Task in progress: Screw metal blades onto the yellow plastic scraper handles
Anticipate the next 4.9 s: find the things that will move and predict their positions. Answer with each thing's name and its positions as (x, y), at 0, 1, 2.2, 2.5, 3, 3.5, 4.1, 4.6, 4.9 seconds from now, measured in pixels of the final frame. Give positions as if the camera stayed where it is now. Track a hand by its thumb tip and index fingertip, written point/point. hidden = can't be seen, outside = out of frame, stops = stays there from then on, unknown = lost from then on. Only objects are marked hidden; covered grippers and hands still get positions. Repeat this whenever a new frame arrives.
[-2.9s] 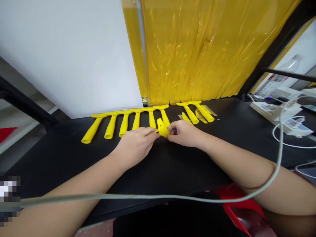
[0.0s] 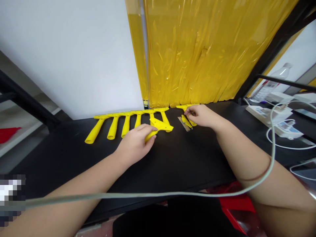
yellow plastic scraper handle: (152, 133) (152, 134) (178, 117) (179, 114) stops
left hand: (154, 136)/(157, 132) (152, 128)/(153, 118) (158, 142)/(165, 142) (158, 143)/(165, 143) (174, 133)/(177, 128) (184, 127)/(183, 124) (166, 124)/(168, 121) (140, 131)/(144, 129) (143, 135)/(146, 129)
right hand: (189, 117)/(185, 116) (155, 144)/(158, 136) (174, 120)/(179, 118) (184, 114)/(185, 113) (189, 119)/(189, 115) (191, 120)/(190, 116) (190, 118)/(191, 115) (164, 128)/(163, 121) (161, 129)/(162, 121)

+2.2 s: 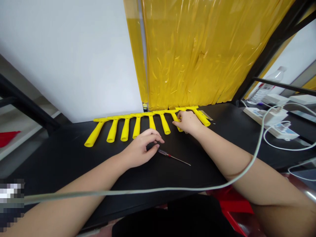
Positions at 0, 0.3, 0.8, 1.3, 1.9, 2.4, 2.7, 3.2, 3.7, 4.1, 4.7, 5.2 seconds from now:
yellow plastic scraper handle: (165, 123) (165, 123) (165, 123) (165, 123) (165, 123) (165, 123) (165, 123) (165, 123) (165, 123) (164, 125) (155, 118) (132, 138)
left hand: (158, 145)/(164, 145) (158, 146)/(165, 146) (173, 135)/(176, 131) (183, 129)/(183, 127) (165, 127)/(167, 124) (140, 134)/(143, 132) (142, 137)/(146, 132) (145, 138)/(148, 128) (153, 138)/(157, 128) (153, 139)/(156, 127) (151, 130)/(154, 126) (141, 125)/(141, 126)
right hand: (173, 122)/(178, 121) (183, 117)/(184, 116) (188, 122)/(188, 118) (190, 123)/(189, 119) (189, 120)/(190, 118) (163, 131)/(162, 123) (160, 132)/(161, 124) (162, 133)/(162, 125) (163, 134)/(162, 125) (163, 132)/(161, 124) (163, 125)/(162, 120) (164, 161)/(162, 147)

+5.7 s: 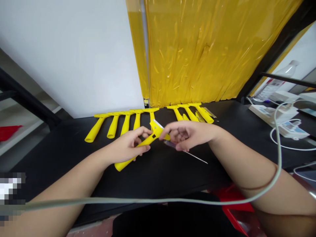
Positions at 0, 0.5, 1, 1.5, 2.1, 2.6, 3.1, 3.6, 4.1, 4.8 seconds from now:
yellow plastic scraper handle: (142, 145) (151, 149) stops
small screwdriver with dark red handle: (184, 151) (169, 123) (164, 126) (165, 126) (165, 128) (167, 132) stops
metal blade with yellow clamp plate: (160, 126) (171, 146) (171, 146) (172, 147) (172, 148) (173, 148) (174, 156) (175, 156) (175, 155) (175, 151)
left hand: (151, 147)/(153, 135) (151, 153)/(162, 146) (151, 154)/(163, 148) (151, 155)/(163, 148) (152, 153)/(162, 148) (153, 154)/(161, 148) (153, 155)/(160, 151) (153, 156)/(160, 151) (153, 154)/(160, 151) (153, 153)/(161, 149)
right hand: (176, 150)/(162, 140) (167, 122)/(166, 107) (164, 127)/(163, 116) (164, 127)/(164, 115) (163, 127)/(164, 118) (164, 125)/(171, 119) (168, 123)/(173, 120) (169, 125)/(172, 122) (167, 128)/(172, 123) (167, 114)/(168, 123)

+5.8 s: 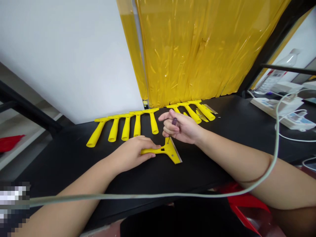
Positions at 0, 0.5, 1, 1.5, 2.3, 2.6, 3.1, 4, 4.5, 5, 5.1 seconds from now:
small screwdriver with dark red handle: (171, 131) (170, 130) (171, 128) (174, 135) (172, 144) (171, 145) (171, 145) (171, 139) (172, 138) (171, 139) (172, 141)
right hand: (167, 109)/(164, 119) (167, 110)/(165, 119) (171, 103)/(167, 117) (171, 123)/(173, 129) (172, 144)/(170, 151) (167, 125)/(169, 131) (167, 121)/(169, 129) (168, 121)/(166, 129) (169, 123)/(167, 133) (172, 128)/(166, 135) (171, 130)/(170, 139)

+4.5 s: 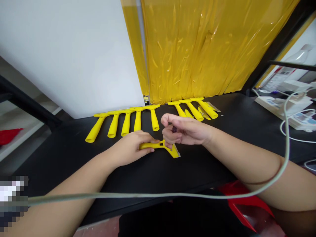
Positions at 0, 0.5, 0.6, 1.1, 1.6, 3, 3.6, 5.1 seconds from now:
small screwdriver with dark red handle: (173, 135) (172, 136) (173, 138) (173, 139) (178, 135) (176, 132) (177, 124) (174, 128)
metal blade with yellow clamp plate: (178, 151) (177, 152) (177, 152) (178, 152) (178, 153) (177, 152) (176, 141) (175, 141)
right hand: (171, 119)/(169, 130) (174, 124)/(167, 132) (173, 127)/(172, 136) (171, 123)/(173, 138) (171, 119)/(172, 140) (173, 112)/(172, 133) (171, 132)/(171, 128) (165, 139)/(167, 133)

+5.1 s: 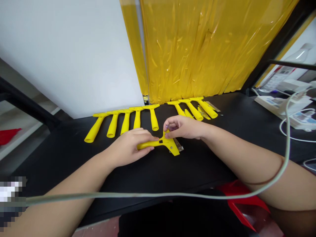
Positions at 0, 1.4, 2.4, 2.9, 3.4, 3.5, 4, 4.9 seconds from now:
yellow plastic scraper handle: (153, 144) (147, 138) (140, 134) (143, 137) (177, 101) (188, 90) (188, 92) (187, 94)
small screwdriver with dark red handle: (174, 128) (172, 129) (177, 126) (178, 121) (201, 120) (206, 119) stops
metal blade with yellow clamp plate: (178, 145) (178, 145) (178, 145) (178, 145) (178, 145) (178, 145) (175, 140) (176, 132)
left hand: (153, 147)/(160, 141) (148, 141)/(152, 136) (144, 137)/(144, 130) (148, 129)/(142, 121) (164, 124)/(161, 116) (167, 142)/(167, 131) (169, 146)/(172, 139) (168, 129)/(171, 131)
right hand: (165, 138)/(166, 132) (166, 141)/(165, 126) (175, 131)/(175, 132) (166, 129)/(169, 129) (175, 117)/(176, 113) (183, 104)/(185, 102) (182, 104)/(187, 103) (183, 106)/(186, 106)

